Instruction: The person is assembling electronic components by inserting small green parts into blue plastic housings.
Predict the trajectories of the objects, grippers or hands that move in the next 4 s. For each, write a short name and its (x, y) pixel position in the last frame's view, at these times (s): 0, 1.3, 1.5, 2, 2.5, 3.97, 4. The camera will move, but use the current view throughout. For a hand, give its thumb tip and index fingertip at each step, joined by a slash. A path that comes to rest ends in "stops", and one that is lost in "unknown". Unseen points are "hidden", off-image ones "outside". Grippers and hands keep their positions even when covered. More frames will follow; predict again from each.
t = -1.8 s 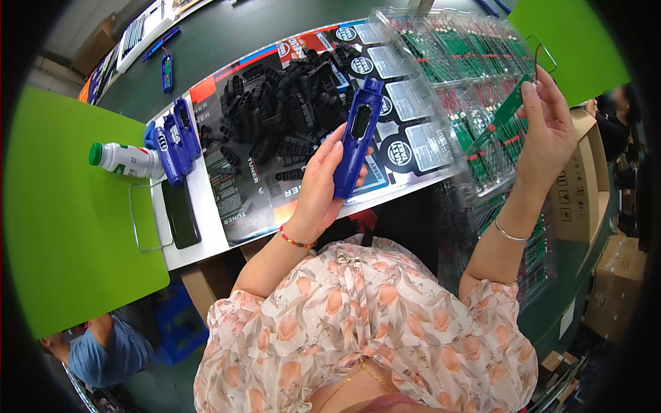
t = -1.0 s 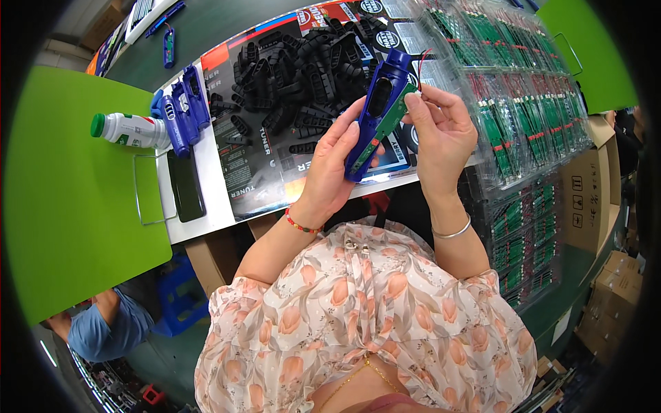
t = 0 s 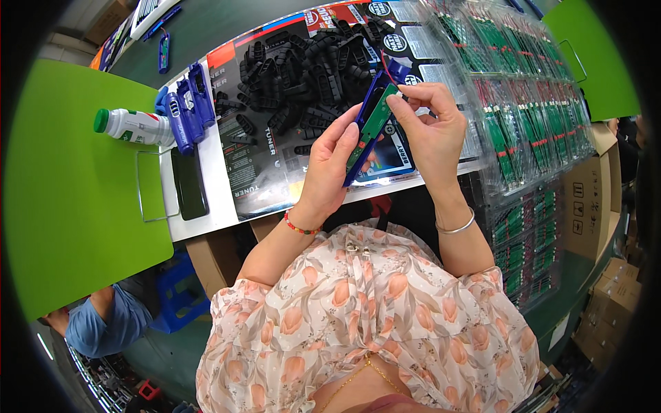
blue plastic housing: (372, 122) outside outside (213, 16) stops
blue plastic housing: (201, 94) (201, 94) (201, 94) (210, 98) (208, 73) (365, 126) (364, 126)
green circuit board with wires: (373, 126) outside outside (213, 15) stops
left hand: (351, 124)/(362, 104) (248, 7)/(245, 6) (244, 10)/(236, 13) (209, 81)/(196, 78) (216, 75)/(196, 62) (348, 111)/(359, 93) (348, 112)/(359, 93)
right hand: (391, 99)/(399, 89) (370, 110)/(378, 93) (371, 112)/(374, 91) (371, 112)/(371, 91) (373, 117)/(378, 96) (434, 105)/(438, 87) (430, 107)/(433, 88)

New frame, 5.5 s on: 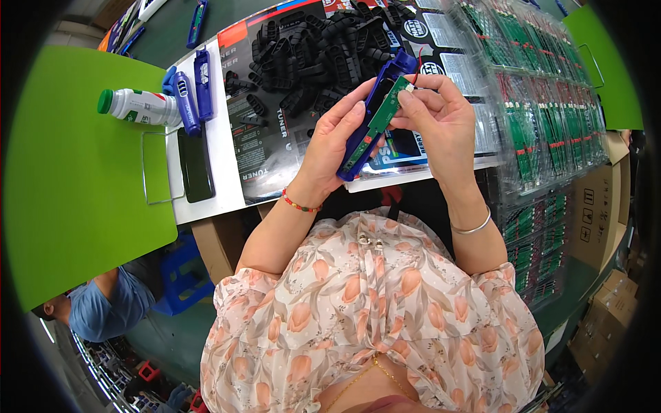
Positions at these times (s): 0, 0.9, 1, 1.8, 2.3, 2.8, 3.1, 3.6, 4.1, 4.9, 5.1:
blue plastic housing: (376, 117) (373, 110) (377, 106) outside outside stops
blue plastic housing: (203, 85) (203, 85) (203, 85) (203, 85) (203, 85) (198, 57) (304, 86) (365, 121) (373, 130) (391, 127) (388, 122)
green circuit board with wires: (378, 123) (371, 103) (374, 100) outside outside stops
green circuit board with wires: hidden hidden hidden hidden hidden hidden hidden hidden hidden (522, 133) (553, 101)
black rubber button insert: hidden hidden hidden hidden (395, 100) (400, 95) (413, 63) (371, 98) (379, 107) (394, 108) (391, 103)
left hand: (361, 104)/(373, 81) (369, 114)/(366, 79) (373, 116)/(366, 77) outside outside (208, 59)/(187, 43) (288, 44)/(312, 62) (351, 97)/(363, 77) (358, 105)/(368, 86) (380, 101)/(390, 85) (375, 99)/(384, 80)
right hand: (404, 92)/(405, 80) (382, 101)/(404, 61) (383, 100)/(423, 48) (394, 106)/(402, 88) (391, 110)/(399, 91) (398, 100)/(404, 84) (408, 72)/(414, 54) (374, 104)/(376, 87) (382, 110)/(390, 97) (528, 119)/(534, 103) (555, 101)/(571, 80)

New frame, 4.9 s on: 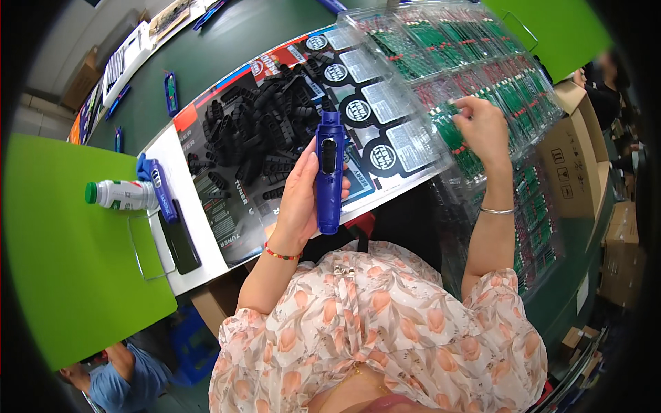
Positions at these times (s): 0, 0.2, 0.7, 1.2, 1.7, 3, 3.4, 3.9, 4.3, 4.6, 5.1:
blue plastic housing: (329, 172) (324, 169) (321, 168) (320, 170) (313, 169) (203, 92) (212, 52) (193, 65) stops
blue plastic housing: (332, 5) (332, 5) (332, 5) (332, 5) (332, 5) (332, 5) (332, 5) (332, 5) (266, 15) (293, 111) (314, 142)
green circuit board with wires: (456, 132) (461, 93) (328, 179) (318, 177) (310, 176) (201, 91) (211, 50) (193, 64) stops
black rubber button insert: (328, 155) (325, 152) (323, 150) (323, 149) (317, 148) hidden hidden hidden hidden hidden hidden
black rubber button insert: hidden hidden hidden hidden hidden hidden hidden (337, 110) (348, 99) (328, 96) (321, 125)
left hand: (313, 154)/(322, 135) (308, 153)/(316, 132) (306, 152)/(315, 128) (311, 153)/(321, 129) (303, 150)/(315, 127) (207, 87)/(202, 71) (207, 55)/(211, 47) (269, 26)/(255, 18) (258, 31)/(260, 19) (280, 118)/(289, 100) (302, 148)/(308, 124)
right hand: (460, 116)/(462, 99) (469, 91)/(479, 62) (350, 155)/(348, 133) (337, 151)/(334, 133) (330, 150)/(325, 133) (355, 126)/(355, 107) (328, 127)/(326, 111) (345, 125)/(344, 113) (351, 106)/(353, 98) (335, 102)/(328, 79) (329, 126)/(329, 109)

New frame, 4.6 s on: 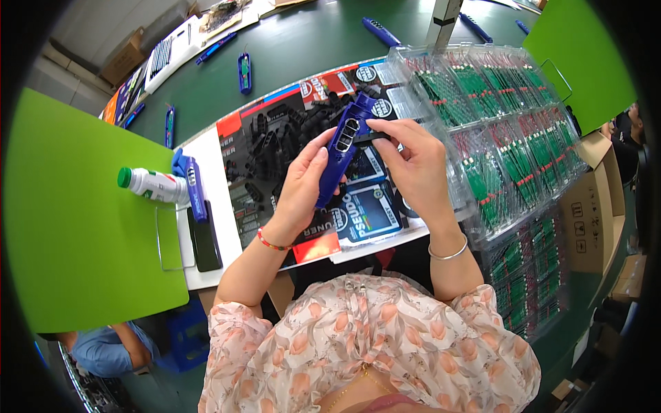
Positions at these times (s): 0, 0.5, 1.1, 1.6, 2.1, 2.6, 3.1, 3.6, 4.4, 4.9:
blue plastic housing: (343, 150) (358, 178) (368, 184) (379, 189) (369, 186) (366, 185) (360, 190) (360, 194) (253, 73) (244, 66)
green circuit board with wires: hidden hidden hidden (492, 169) (382, 195) (370, 193) (361, 194) (360, 195) (253, 71) (243, 67)
black rubber button insert: (374, 136) (363, 162) (370, 168) (383, 172) (374, 168) (371, 168) (366, 169) hidden hidden hidden
left hand: (325, 147)/(335, 130) (342, 180)/(350, 157) (348, 183)/(357, 162) (362, 185)/(371, 165) (352, 187)/(360, 164) (350, 186)/(359, 162) (344, 188)/(359, 166) (344, 189)/(358, 168) (250, 74)/(248, 66) (257, 60)/(246, 57)
right hand: (380, 143)/(377, 120) (370, 164)/(373, 148) (434, 167)/(438, 148) (501, 158)/(497, 142) (410, 175)/(410, 154) (394, 170)/(393, 153) (385, 170)/(382, 157) (381, 175)/(380, 158) (365, 179)/(364, 164) (375, 183)/(371, 174)

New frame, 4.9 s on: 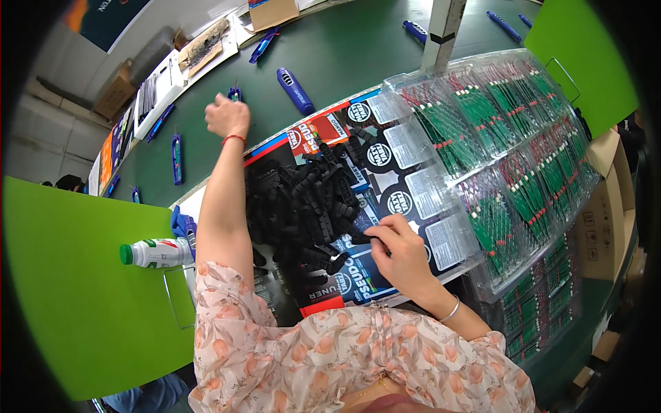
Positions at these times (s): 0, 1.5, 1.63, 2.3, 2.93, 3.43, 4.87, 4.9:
blue plastic housing: (295, 91) (362, 266) (366, 271) (379, 267) (360, 283) (357, 288) (259, 93) (259, 93)
green circuit board with wires: hidden hidden hidden (505, 299) (359, 314) (356, 308) (256, 94) (257, 93)
black rubber button insert: (360, 237) (369, 231) (372, 238) (382, 233) (368, 242) (367, 243) hidden hidden
left hand: (239, 101)/(228, 98) (347, 252)/(354, 222) (347, 255)/(355, 224) (361, 252)/(370, 222) (344, 267)/(354, 233) (346, 267)/(356, 235) (261, 97)/(259, 96) (262, 97)/(261, 97)
right hand: (377, 242)/(371, 234) (373, 233)/(384, 201) (375, 238)/(389, 203) (502, 213)/(512, 188) (390, 261)/(394, 241) (385, 256)/(386, 235) (363, 238)/(358, 219) (364, 237)/(359, 218)

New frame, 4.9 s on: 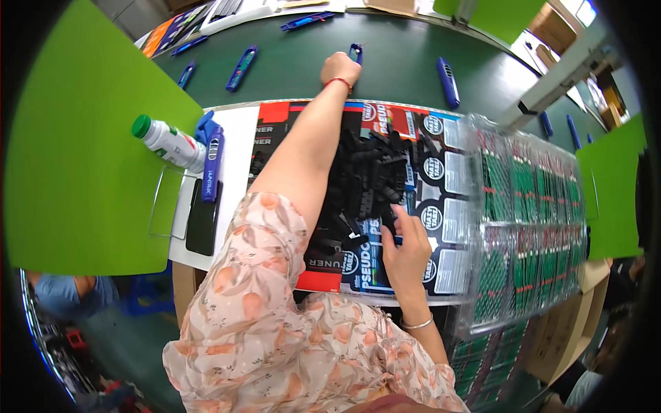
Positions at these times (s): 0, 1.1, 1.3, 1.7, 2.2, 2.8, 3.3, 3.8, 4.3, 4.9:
blue plastic housing: (355, 56) (328, 72) stops
blue plastic housing: (448, 82) (432, 69) (417, 129) (387, 247) (386, 252) (399, 259) (410, 260) (411, 259) (404, 259) (400, 264)
green circuit board with wires: (354, 55) (328, 71) stops
green circuit board with wires: hidden hidden hidden hidden hidden hidden hidden (537, 270) (414, 272) (398, 261)
black rubber button insert: (388, 218) (406, 223) (422, 222) (403, 225) (396, 223) (399, 224) (406, 228) (407, 226) (410, 228) hidden
left hand: (349, 62)/(346, 60) (416, 86)/(412, 52) (389, 146)/(393, 101) (364, 230)/(381, 210) (365, 238)/(379, 214) (365, 235)/(379, 213) (381, 239)/(396, 218) (383, 238)/(396, 217) (381, 240)/(395, 217) (380, 246)/(398, 224)
right hand: (387, 230)/(394, 210) (395, 228)/(412, 217) (411, 227)/(427, 215) (405, 229)/(416, 212) (395, 229)/(408, 213) (396, 232)/(430, 202) (527, 255)/(526, 248) (547, 251)/(552, 244) (450, 262)/(459, 246) (427, 250)/(434, 236)

